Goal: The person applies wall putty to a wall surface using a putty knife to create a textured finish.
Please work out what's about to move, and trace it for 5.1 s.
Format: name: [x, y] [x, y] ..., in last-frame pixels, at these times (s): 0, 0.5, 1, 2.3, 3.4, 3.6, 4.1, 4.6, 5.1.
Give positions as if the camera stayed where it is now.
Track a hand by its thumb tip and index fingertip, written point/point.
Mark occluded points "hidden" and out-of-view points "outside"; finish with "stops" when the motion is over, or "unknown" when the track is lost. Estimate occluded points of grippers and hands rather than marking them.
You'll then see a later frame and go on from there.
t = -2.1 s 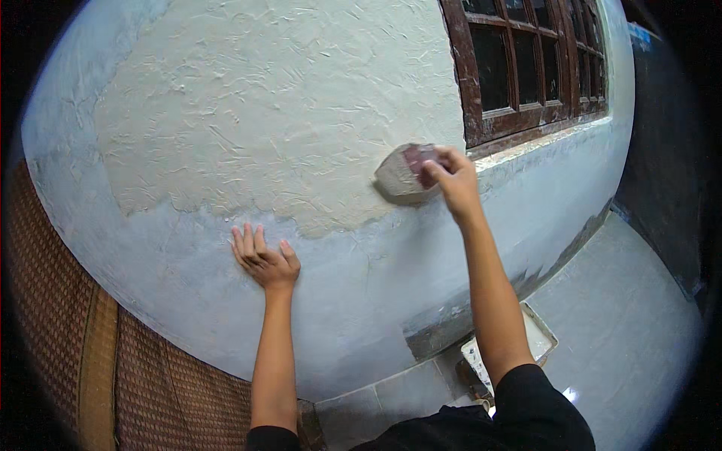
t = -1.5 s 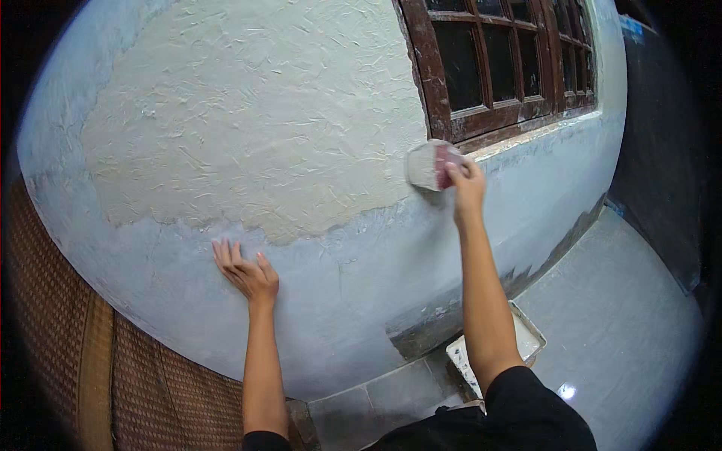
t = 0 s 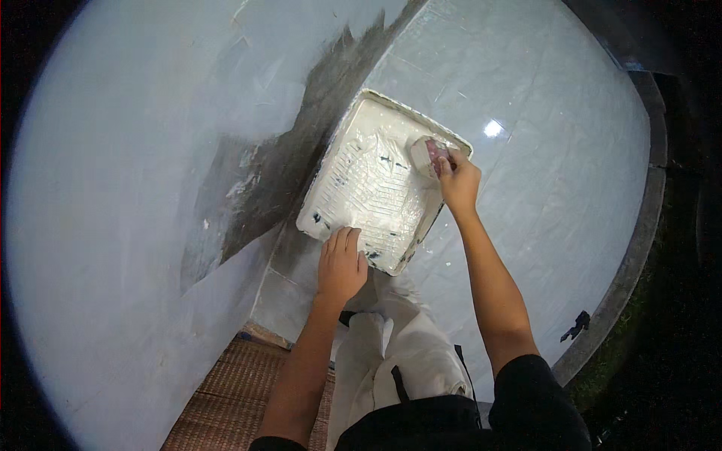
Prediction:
red plastic putty scraper: [430, 157] [413, 145] [408, 146] [318, 201] hidden hidden hidden hidden hidden
left hand: [360, 255]/[355, 230] [367, 253]/[361, 230] [360, 255]/[352, 233] [291, 296]/[276, 278] unknown
right hand: [442, 161]/[444, 152] [422, 146]/[423, 144] [404, 132]/[417, 141] [332, 194]/[324, 188] unknown

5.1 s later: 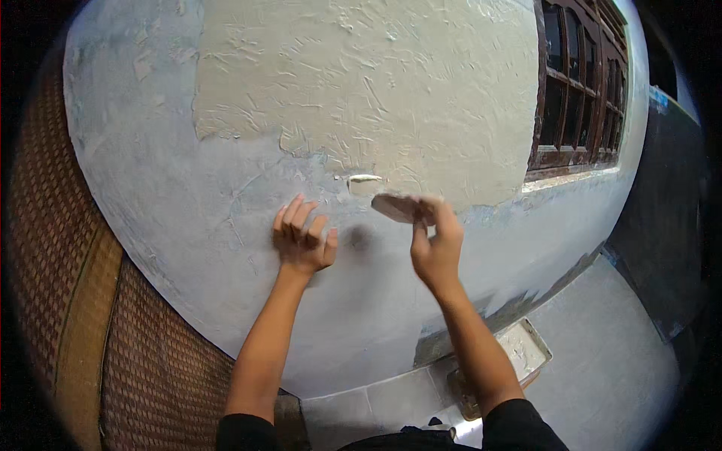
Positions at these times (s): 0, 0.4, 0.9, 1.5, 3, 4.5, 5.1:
red plastic putty scraper: [398, 207] [382, 170] [420, 158] [430, 181] [381, 153] [423, 114] [396, 201]
left hand: [333, 229]/[324, 218] [343, 221]/[334, 212] stops
right hand: [417, 216]/[416, 202] [403, 165]/[401, 150] [436, 157]/[438, 144] [443, 184]/[449, 172] [409, 137]/[401, 119] [443, 120]/[445, 109] [410, 215]/[421, 207]

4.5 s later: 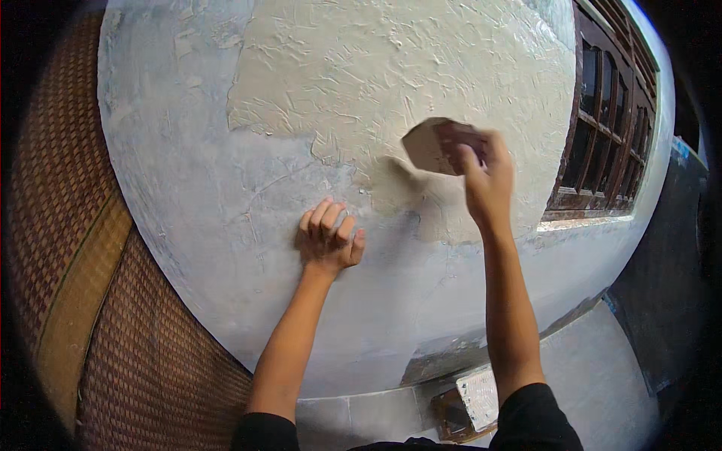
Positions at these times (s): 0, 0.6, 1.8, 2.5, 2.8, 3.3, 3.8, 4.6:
red plastic putty scraper: [441, 145] [408, 221] [402, 248] [403, 250] [403, 246] [409, 251] [406, 238] [404, 224]
left hand: [359, 229]/[350, 218] [355, 229]/[347, 217] [346, 230]/[336, 219] stops
right hand: [458, 152]/[461, 143] [418, 236]/[430, 230] [407, 257]/[416, 256] [410, 260]/[421, 255] [410, 257]/[421, 251] [415, 261]/[423, 255] [421, 252]/[427, 245] [420, 245]/[426, 236]

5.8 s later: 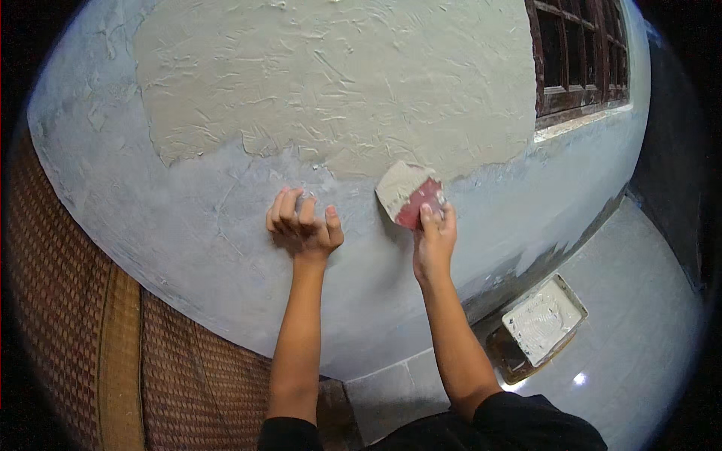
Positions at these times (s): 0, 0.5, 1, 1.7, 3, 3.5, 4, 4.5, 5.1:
red plastic putty scraper: [410, 195] [412, 185] [456, 218] [498, 269] [519, 258] [510, 294] [478, 282] [374, 199] [380, 172]
left hand: [328, 206]/[313, 198] [327, 206]/[312, 198] [361, 224]/[352, 216] [428, 293]/[436, 278] [450, 326]/[457, 312] [436, 333]/[442, 319] [412, 319]/[417, 301] [292, 244]/[290, 218] [224, 242]/[204, 218]
right hand: [424, 203]/[430, 193] [432, 194]/[437, 182] [473, 227]/[477, 218] [504, 272]/[508, 271] [530, 253]/[532, 253] [521, 287]/[521, 287] [491, 276]/[486, 273] [382, 177]/[377, 172] [425, 192]/[439, 188]

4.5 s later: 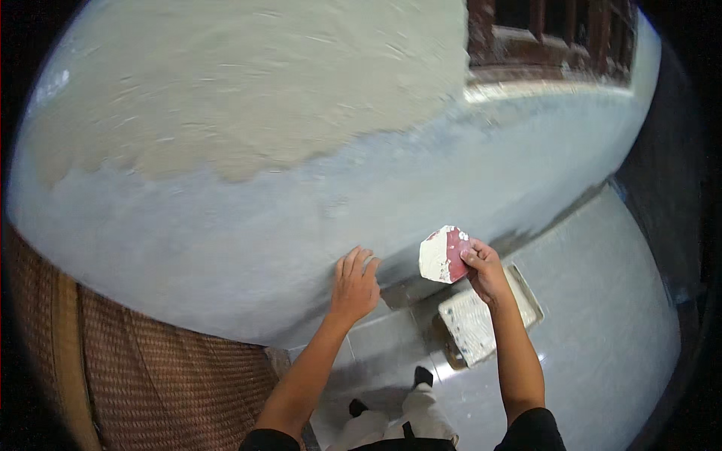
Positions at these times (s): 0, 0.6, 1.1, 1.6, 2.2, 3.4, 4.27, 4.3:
red plastic putty scraper: [446, 254] [500, 271] [422, 223] [366, 164] [361, 169] [406, 106] [392, 113] [402, 109]
left hand: [364, 268]/[369, 248] [353, 276]/[364, 264] [326, 210]/[325, 200] [322, 188]/[310, 176] [316, 186]/[306, 175] [313, 186]/[302, 176] stops
right hand: [457, 241]/[451, 233] [511, 282]/[516, 280] [425, 260]/[431, 258] [353, 196]/[353, 199] [350, 200]/[353, 203] [422, 106]/[422, 90] [411, 115]/[410, 99] [418, 112]/[418, 98]

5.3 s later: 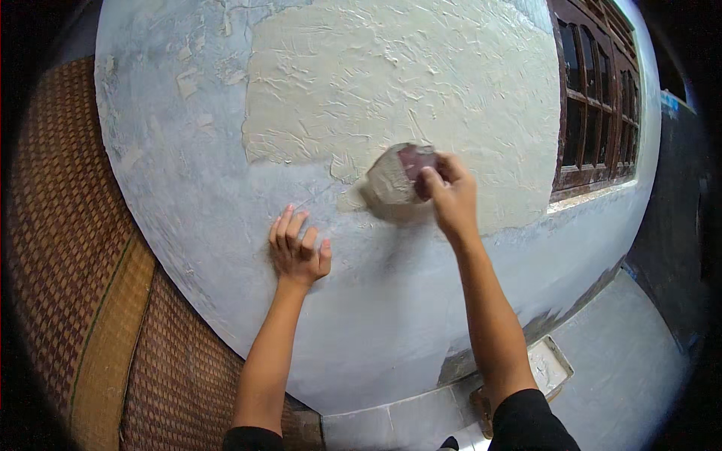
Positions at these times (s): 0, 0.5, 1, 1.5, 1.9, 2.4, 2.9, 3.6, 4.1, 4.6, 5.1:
red plastic putty scraper: [402, 174] [429, 170] [383, 201] [423, 203] [422, 203] [428, 189] [432, 177] [431, 159] [471, 115] [468, 76] [441, 76]
right hand: [431, 168]/[430, 156] [440, 175]/[443, 164] [416, 199]/[420, 188] [434, 202]/[439, 193] [434, 203]/[438, 195] [443, 193]/[445, 185] [456, 174]/[457, 164] [456, 153]/[454, 143] [487, 112]/[483, 105] [483, 73]/[477, 67] [462, 71]/[457, 63]

